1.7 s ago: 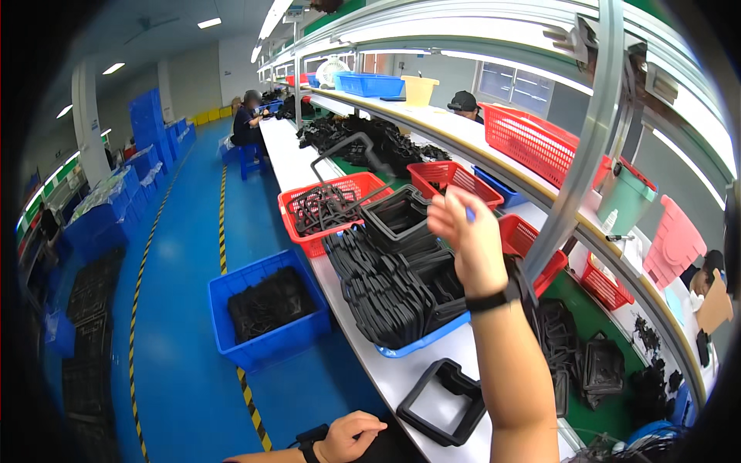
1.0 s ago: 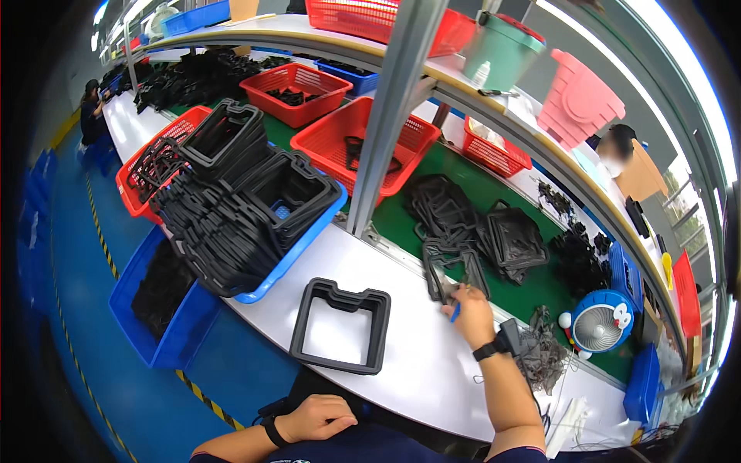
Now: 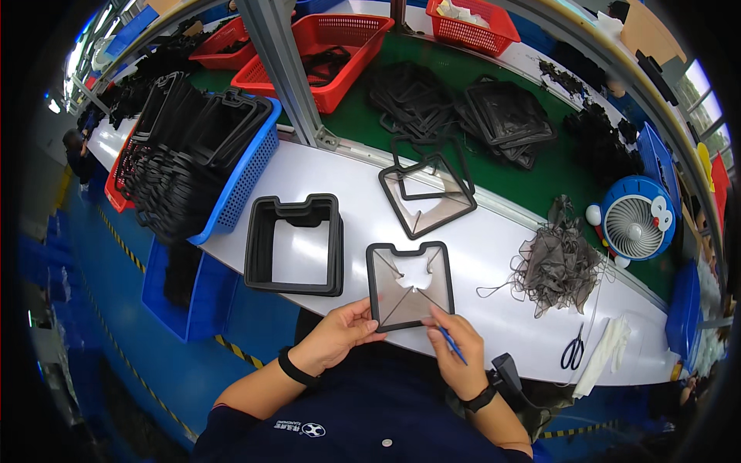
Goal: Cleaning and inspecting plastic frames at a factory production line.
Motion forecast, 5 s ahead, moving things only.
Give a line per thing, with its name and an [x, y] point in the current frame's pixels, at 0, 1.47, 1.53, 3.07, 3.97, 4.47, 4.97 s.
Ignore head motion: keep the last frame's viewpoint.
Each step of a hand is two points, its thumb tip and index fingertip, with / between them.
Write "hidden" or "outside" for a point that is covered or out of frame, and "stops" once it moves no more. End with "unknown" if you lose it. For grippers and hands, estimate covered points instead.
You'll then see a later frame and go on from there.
blue craft knife: [450, 343] [593, 237] [595, 237] [482, 313] [533, 382] [405, 370] [406, 378]
black notched plastic frame 2: [410, 286] [399, 327] [396, 324] [405, 306] [414, 295] stops
gray mesh piece 1: [409, 301] [571, 244] [571, 245] hidden hidden hidden hidden
left hand: [377, 321]/[386, 302] [351, 342]/[360, 330] [351, 344]/[359, 332] [369, 344]/[361, 343] [374, 326]/[380, 313] [378, 328]/[387, 314] [382, 333]/[390, 319]
right hand: [434, 331]/[437, 303] [581, 227]/[583, 228] [585, 227]/[588, 228] [474, 306]/[482, 301] [530, 370]/[542, 342] [391, 351]/[394, 346] [394, 352]/[396, 345]

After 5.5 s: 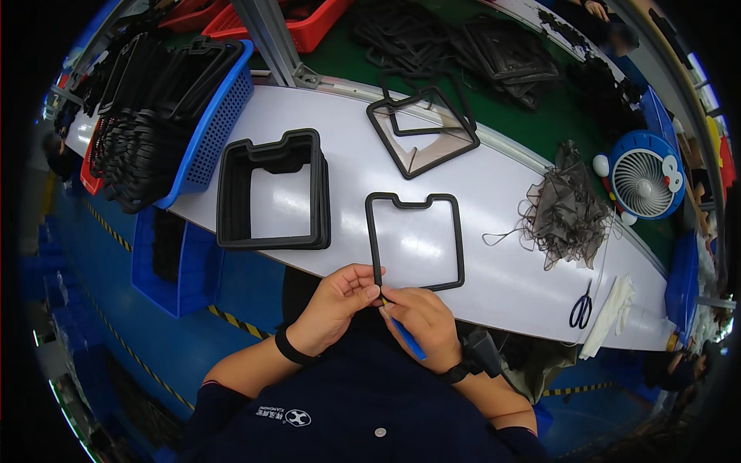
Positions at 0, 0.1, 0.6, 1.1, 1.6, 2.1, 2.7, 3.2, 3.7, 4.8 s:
blue craft knife: [404, 335] [405, 340] [634, 199] [522, 263] [452, 282] [451, 297] [447, 288] [454, 289] [591, 214] [581, 166]
black notched plastic frame 2: [415, 245] [415, 246] [394, 285] [390, 285] [391, 287] [389, 287] [386, 293] [384, 290] [154, 307] hidden
left hand: [376, 288]/[384, 272] [377, 289]/[384, 274] [332, 307]/[338, 300] [335, 298]/[347, 300] [368, 297]/[370, 284] [428, 276]/[422, 273] [409, 270]/[428, 266] [406, 278]/[421, 259] [121, 276]/[122, 249] [105, 261]/[102, 255]
right hand: [389, 314]/[392, 306] [395, 310]/[396, 301] [627, 185]/[631, 186] [521, 243]/[521, 225] [433, 272]/[446, 257] [426, 284]/[440, 275] [426, 279]/[435, 267] [431, 282]/[438, 271] [582, 204]/[589, 191] [571, 149]/[568, 138]

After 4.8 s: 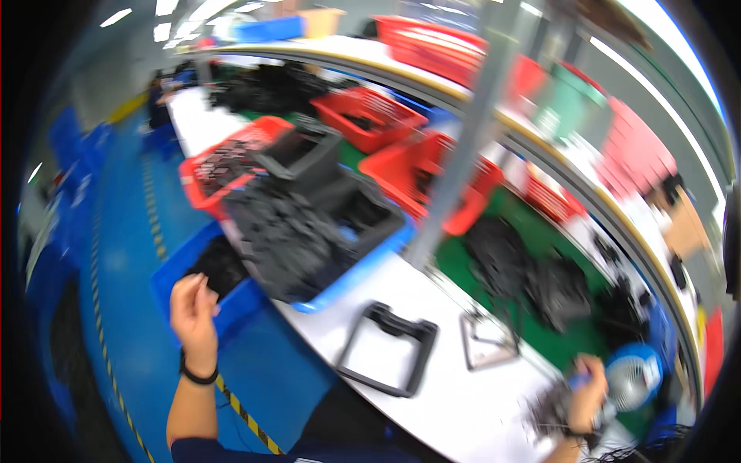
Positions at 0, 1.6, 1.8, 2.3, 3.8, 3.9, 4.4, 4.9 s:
blue craft knife: [580, 379] [444, 460] [489, 419] [485, 427] [482, 439] [483, 439] [481, 439] [514, 423]
black notched plastic frame 3: [490, 341] [446, 411] [443, 413] [437, 428] [441, 439] [441, 439] [440, 440] [462, 424]
gray mesh piece 2: [491, 354] [449, 427] [446, 431] [452, 435] [455, 445] [454, 446] [453, 446] [462, 440]
left hand: [203, 291]/[205, 286] [412, 432]/[416, 430] [402, 433]/[397, 436] [456, 415]/[462, 400] [447, 424]/[460, 422] [444, 424]/[459, 420] [446, 424]/[457, 421] [439, 419]/[442, 414]
right hand: [578, 367]/[578, 359] [437, 444]/[444, 439] [485, 404]/[490, 394] [462, 418]/[474, 404] [462, 429]/[466, 425] [463, 428]/[468, 425] [461, 428]/[466, 425] [500, 409]/[504, 405]

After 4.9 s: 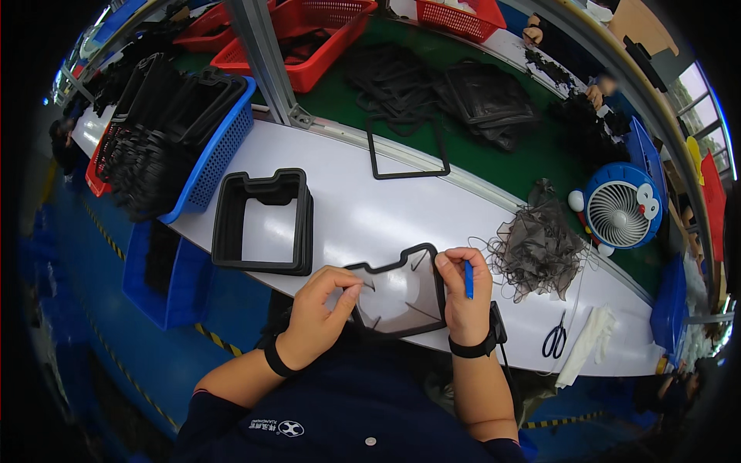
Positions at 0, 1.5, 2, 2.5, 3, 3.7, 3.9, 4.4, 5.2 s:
blue craft knife: [469, 278] [439, 318] [471, 302] [458, 277] [446, 257] [449, 306] [447, 352] [387, 350] [376, 365]
black notched plastic frame 3: [397, 292] [406, 256] [403, 267] [391, 280] [391, 279] [387, 280] [401, 290] [376, 280] [378, 280]
gray mesh piece 2: [402, 314] [406, 281] [403, 293] [392, 306] [391, 304] [385, 301] [411, 295] [376, 303] [377, 301]
left hand: [355, 292]/[358, 284] [360, 303]/[355, 302] [364, 294]/[359, 264] [357, 303]/[356, 280] [358, 313]/[358, 273] [403, 344]/[408, 314] [413, 341]/[417, 311] [344, 320]/[346, 312] [350, 325]/[351, 316]
right hand: [442, 260]/[447, 254] [416, 307]/[424, 303] [449, 289]/[448, 281] [442, 263]/[448, 246] [432, 246]/[435, 223] [423, 304]/[437, 279] [424, 328]/[438, 295] [367, 335]/[372, 327] [371, 334]/[367, 327]

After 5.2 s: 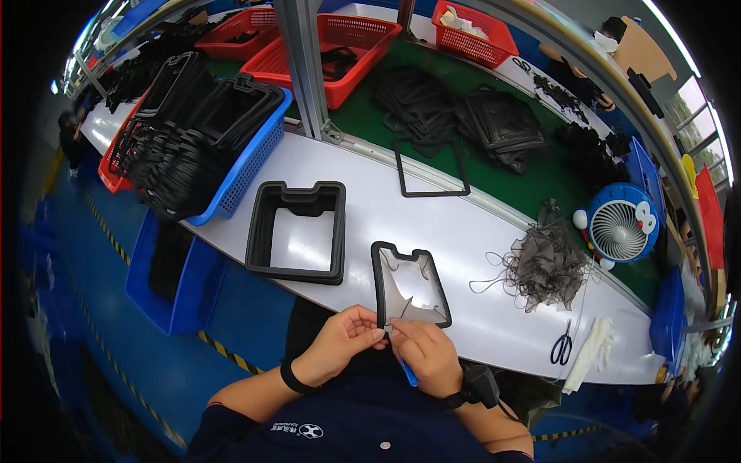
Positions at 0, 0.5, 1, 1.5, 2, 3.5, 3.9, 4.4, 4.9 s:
blue craft knife: [406, 368] [594, 252] [537, 280] [477, 335] [467, 328] [466, 179] [476, 316] [504, 357] [505, 328]
black notched plastic frame 3: [410, 289] [413, 309] [428, 320] [423, 319] [400, 300] [406, 296] stops
black notched plastic frame 4: [431, 167] [431, 167] [431, 167] [431, 167] [431, 167] [428, 171] [453, 266] [463, 309] [456, 312]
gray mesh piece 2: [408, 309] [571, 252] [544, 249] hidden hidden hidden hidden hidden hidden
left hand: [379, 332]/[380, 324] [342, 336]/[338, 320] [411, 365]/[426, 344] [404, 355]/[421, 328] [423, 305]/[431, 299] [410, 312]/[420, 321] [417, 287]/[426, 268] [442, 302]/[445, 287] [444, 281]/[445, 257]
right hand: [401, 340]/[400, 332] [590, 245]/[591, 248] [535, 267]/[537, 256] [463, 330]/[474, 318] [440, 325]/[447, 308] [458, 179]/[469, 173] [448, 318]/[459, 297] [490, 346]/[502, 340] [489, 318]/[496, 314]

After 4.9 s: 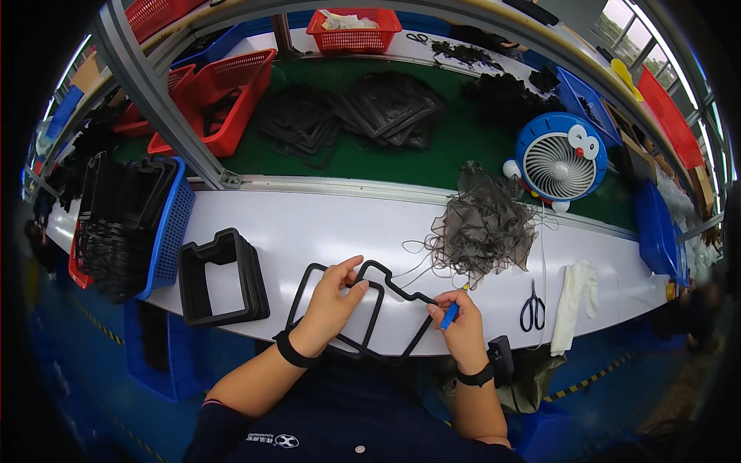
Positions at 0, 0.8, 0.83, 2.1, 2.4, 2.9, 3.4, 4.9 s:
blue craft knife: [452, 313] [450, 322] [450, 323] [442, 327] [429, 318] [387, 322] [395, 317] [408, 329]
black notched plastic frame 4: [388, 313] [379, 324] [378, 324] [373, 330] [373, 337] [370, 339] [372, 334] [356, 340]
left hand: [364, 285]/[362, 261] [347, 287]/[354, 274] [347, 287]/[354, 274] [350, 303]/[353, 284] [352, 307]/[360, 290] [352, 318]/[356, 298] [343, 307]/[348, 287] [362, 315]/[365, 312]
right hand: [429, 308]/[438, 302] [428, 317]/[426, 306] [428, 317]/[426, 306] [417, 320]/[416, 315] [404, 320]/[413, 302] [361, 321]/[358, 314] [377, 315]/[369, 300] [387, 322]/[381, 319]

